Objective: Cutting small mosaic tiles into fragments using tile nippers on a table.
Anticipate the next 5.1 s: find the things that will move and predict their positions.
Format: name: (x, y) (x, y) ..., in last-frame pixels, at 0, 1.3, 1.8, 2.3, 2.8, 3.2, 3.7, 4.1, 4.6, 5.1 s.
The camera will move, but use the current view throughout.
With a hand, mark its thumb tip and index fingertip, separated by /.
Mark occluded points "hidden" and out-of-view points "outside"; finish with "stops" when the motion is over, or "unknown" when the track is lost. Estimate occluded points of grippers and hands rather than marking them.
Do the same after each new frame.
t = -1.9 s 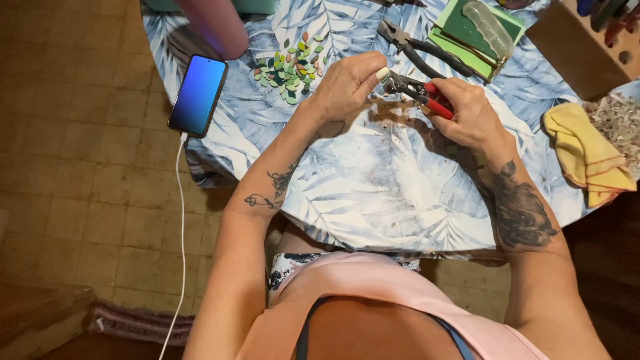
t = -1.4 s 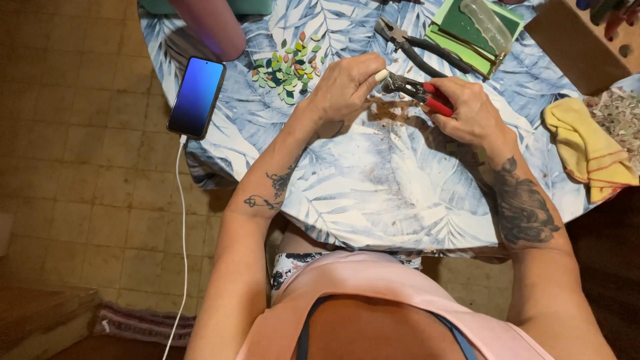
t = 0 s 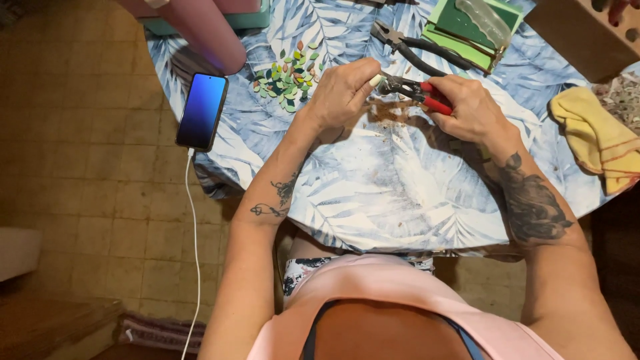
left hand: (375, 78)/(364, 88) (375, 79)/(371, 85) (377, 81)/(367, 89) (378, 76)/(377, 84) (379, 76)/(375, 85) (375, 73)/(374, 83) (378, 76)/(372, 86) (376, 75)/(368, 88) (373, 78)/(368, 87) (374, 74)/(373, 85)

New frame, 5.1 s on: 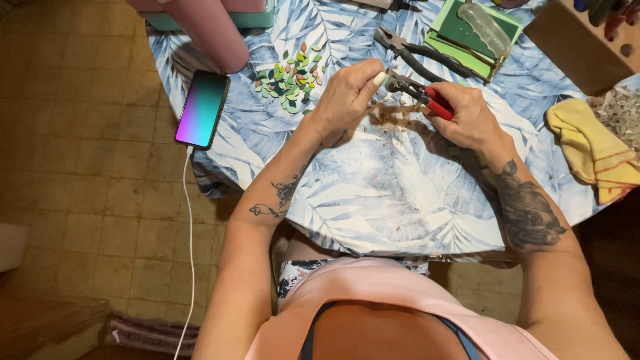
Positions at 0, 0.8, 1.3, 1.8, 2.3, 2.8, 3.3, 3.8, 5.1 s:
right hand: (430, 114)/(427, 93) (433, 116)/(428, 96) (430, 115)/(428, 95) (432, 115)/(432, 104) (426, 116)/(427, 88) (428, 115)/(428, 99) (427, 115)/(427, 94) (434, 117)/(434, 106) (431, 113)/(434, 102)

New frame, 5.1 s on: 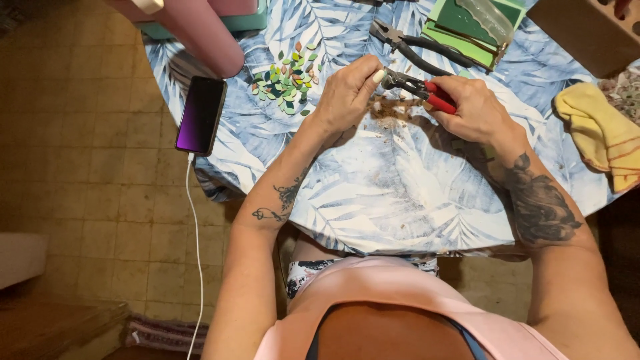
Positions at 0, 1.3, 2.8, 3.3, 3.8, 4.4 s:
red-handled tile nippers: (419, 89) (418, 89) (419, 91) (421, 93) (428, 80) (438, 64)
left hand: (379, 73)/(374, 83) (377, 75)/(376, 84) (383, 79)/(375, 88) (382, 81)/(374, 90) (383, 71)/(381, 85) (369, 64)/(385, 84)
right hand: (429, 107)/(433, 95) (431, 109)/(429, 88) (441, 114)/(433, 82) (447, 109)/(446, 101) (439, 98)/(438, 83) (441, 84)/(449, 84)

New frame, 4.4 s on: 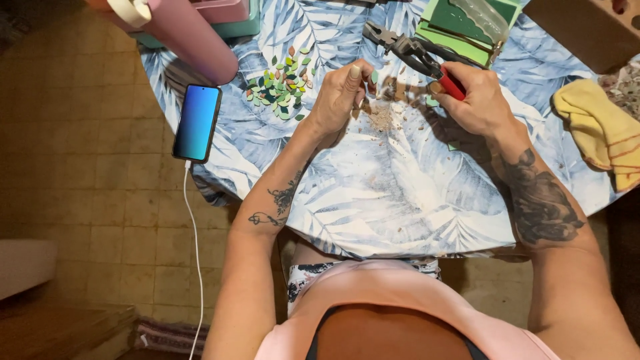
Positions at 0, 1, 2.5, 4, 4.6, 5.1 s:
red-handled tile nippers: (430, 66) (407, 94) stops
small green leaf-shaped tile piece: (374, 77) (370, 78) (366, 80) stops
left hand: (356, 71)/(375, 89) (363, 73)/(366, 85) (359, 75)/(361, 88) (359, 79)/(357, 91) (357, 77)/(352, 91) (358, 75)/(359, 86)
right hand: (433, 86)/(442, 86) (421, 115)/(416, 86) (414, 112)/(412, 93) (423, 116)/(417, 97) (414, 111)/(413, 89) (416, 114)/(412, 88)

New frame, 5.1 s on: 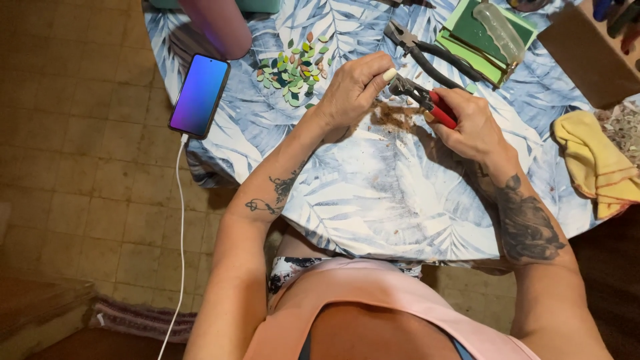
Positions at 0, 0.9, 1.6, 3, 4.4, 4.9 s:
red-handled tile nippers: (424, 98) (427, 97) (505, 55) (497, 61) (507, 50) (512, 53)
small green leaf-shaped tile piece: (393, 78) (392, 77) (391, 77) (281, 90) hidden hidden
left hand: (391, 71)/(388, 82) (389, 72)/(389, 85) (391, 69)/(395, 68) (279, 94)/(280, 81) (344, 134)/(333, 83) (370, 110)/(353, 57)
right hand: (432, 120)/(432, 94) (433, 118)/(434, 92) (491, 68)/(479, 61) (486, 66)/(477, 60) (489, 61)/(477, 59) (497, 63)/(484, 59)

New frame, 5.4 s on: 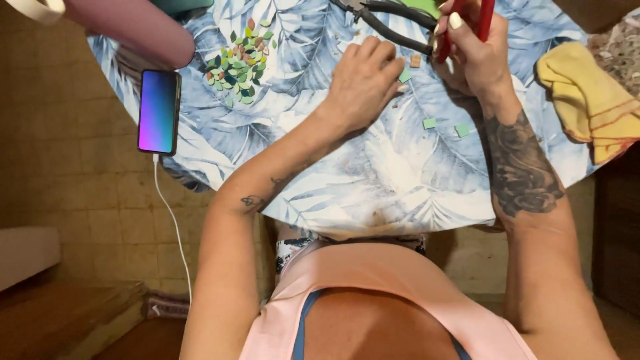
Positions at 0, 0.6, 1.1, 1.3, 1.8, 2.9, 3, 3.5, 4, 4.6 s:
red-handled tile nippers: (468, 12) outside (450, 7) (405, 25) (380, 34) (379, 69) (381, 70) (382, 75) stops
small green square tile: (405, 75) hidden hidden hidden (320, 31) (336, 56) (336, 57) (338, 68) stops
left hand: (405, 89)/(399, 63) (401, 82)/(411, 65) (377, 61)/(391, 64) (328, 32)/(329, 24) (318, 40)/(308, 15) (324, 62)/(325, 52) (325, 63)/(326, 53) (326, 70)/(331, 76) (323, 68)/(331, 78) (329, 64)/(339, 81)
right hand: (451, 14)/(445, 11) (443, 16)/(439, 13) (440, 29)/(437, 23) (421, 44)/(417, 32) (397, 54)/(396, 32) (399, 92)/(397, 58) (399, 94)/(398, 58) (404, 100)/(398, 69) (404, 102)/(398, 73) (401, 88)/(408, 78)

